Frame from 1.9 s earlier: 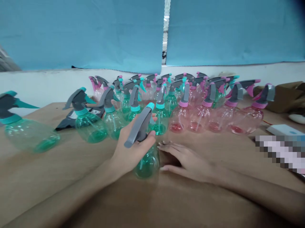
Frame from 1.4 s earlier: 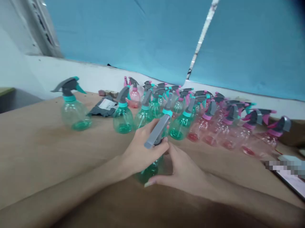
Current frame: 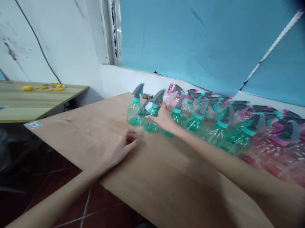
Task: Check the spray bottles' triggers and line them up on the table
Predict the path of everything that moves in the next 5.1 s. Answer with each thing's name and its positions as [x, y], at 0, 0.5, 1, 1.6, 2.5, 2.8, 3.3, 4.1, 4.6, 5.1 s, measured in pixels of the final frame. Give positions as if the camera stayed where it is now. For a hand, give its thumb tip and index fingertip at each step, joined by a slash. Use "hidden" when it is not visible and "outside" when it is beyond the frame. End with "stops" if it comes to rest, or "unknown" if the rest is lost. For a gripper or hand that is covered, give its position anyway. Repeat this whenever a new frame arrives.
green spray bottle with grey trigger head: [152, 116] [154, 115] [154, 110] stops
green spray bottle with grey trigger head: [174, 117] [174, 117] [174, 117] [173, 118] [171, 125] [192, 156] [261, 179] [267, 173] [261, 174] [262, 174]
left hand: [137, 139]/[137, 135] [137, 139]/[137, 134] [147, 129]/[142, 123] [163, 114]/[147, 108] [166, 129]/[155, 121] [222, 143]/[206, 123] [290, 165]/[288, 152] [283, 160]/[292, 150] [275, 158]/[275, 145] [275, 159]/[280, 152]
right hand: [148, 117]/[158, 99] [151, 125]/[161, 105] [177, 132]/[178, 123] [169, 122]/[179, 108] [168, 129]/[177, 119] [185, 168]/[193, 141] [269, 217]/[249, 167] [264, 207]/[242, 169] [261, 194]/[243, 169] [259, 194]/[243, 168]

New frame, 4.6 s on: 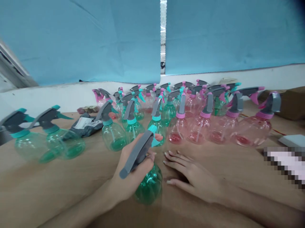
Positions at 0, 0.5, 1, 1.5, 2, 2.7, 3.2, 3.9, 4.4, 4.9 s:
green spray bottle with grey trigger head: [147, 177] [152, 173] [151, 171] [151, 172] [148, 173] [149, 171] stops
left hand: [153, 155]/[158, 138] [159, 153]/[163, 143] [159, 157]/[165, 134] [159, 154]/[165, 136] [153, 156]/[160, 150] [159, 151]/[162, 135] [159, 152]/[165, 134] [159, 155]/[165, 133] [157, 155]/[164, 143] [156, 154]/[163, 139]

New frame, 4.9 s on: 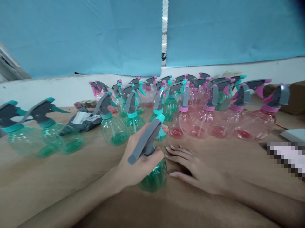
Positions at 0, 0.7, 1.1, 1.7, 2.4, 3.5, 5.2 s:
left hand: [159, 148]/[166, 133] [160, 147]/[165, 125] [161, 148]/[167, 122] [162, 150]/[167, 124] [159, 148]/[164, 138] [161, 144]/[163, 126] unknown

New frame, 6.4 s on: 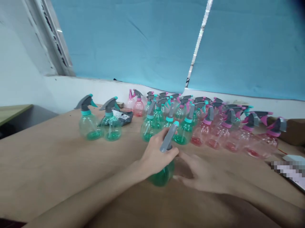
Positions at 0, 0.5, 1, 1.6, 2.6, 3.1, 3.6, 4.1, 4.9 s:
green spray bottle with grey trigger head: [162, 163] [124, 152] [126, 135] [129, 128] [130, 123] stops
green spray bottle with grey trigger head: [149, 125] [149, 125] [149, 125] [149, 125] [149, 125] [149, 125] [149, 126] [148, 129] [153, 156]
left hand: [172, 149]/[177, 134] [138, 136]/[134, 122] [114, 145]/[112, 138] [119, 155]/[120, 148] [120, 153]/[121, 149] [119, 151]/[118, 147] [119, 151]/[118, 148] [119, 152]/[119, 148] [160, 148]/[152, 129]
right hand: [177, 176]/[166, 152] [113, 168]/[125, 136] [118, 143]/[127, 119] [124, 135]/[134, 113] [144, 146]/[142, 133] [148, 131]/[157, 118] [143, 124]/[155, 114] [142, 129]/[152, 121] [149, 163]/[150, 140]

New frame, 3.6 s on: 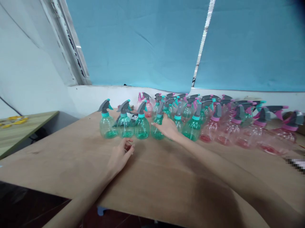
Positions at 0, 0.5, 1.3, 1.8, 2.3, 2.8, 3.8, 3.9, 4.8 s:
green spray bottle with grey trigger head: [158, 124] [158, 127] [165, 148] [184, 147] [194, 143] [196, 144] [197, 146] stops
left hand: [134, 146]/[133, 143] [134, 146]/[134, 144] [170, 140]/[162, 125] [191, 133]/[195, 125] [197, 130]/[200, 124] [199, 133]/[202, 132] [201, 133]/[202, 125] stops
right hand: [153, 122]/[164, 113] [153, 126]/[161, 119] [162, 153]/[161, 134] [184, 158]/[182, 142] [205, 156]/[199, 147] [204, 157]/[196, 147] [205, 154]/[196, 148] stops

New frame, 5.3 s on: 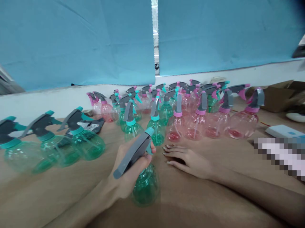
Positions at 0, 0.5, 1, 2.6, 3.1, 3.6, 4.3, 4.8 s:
left hand: [151, 155]/[153, 154] [153, 147]/[155, 135] [154, 147]/[156, 135] [146, 153]/[153, 151] unknown

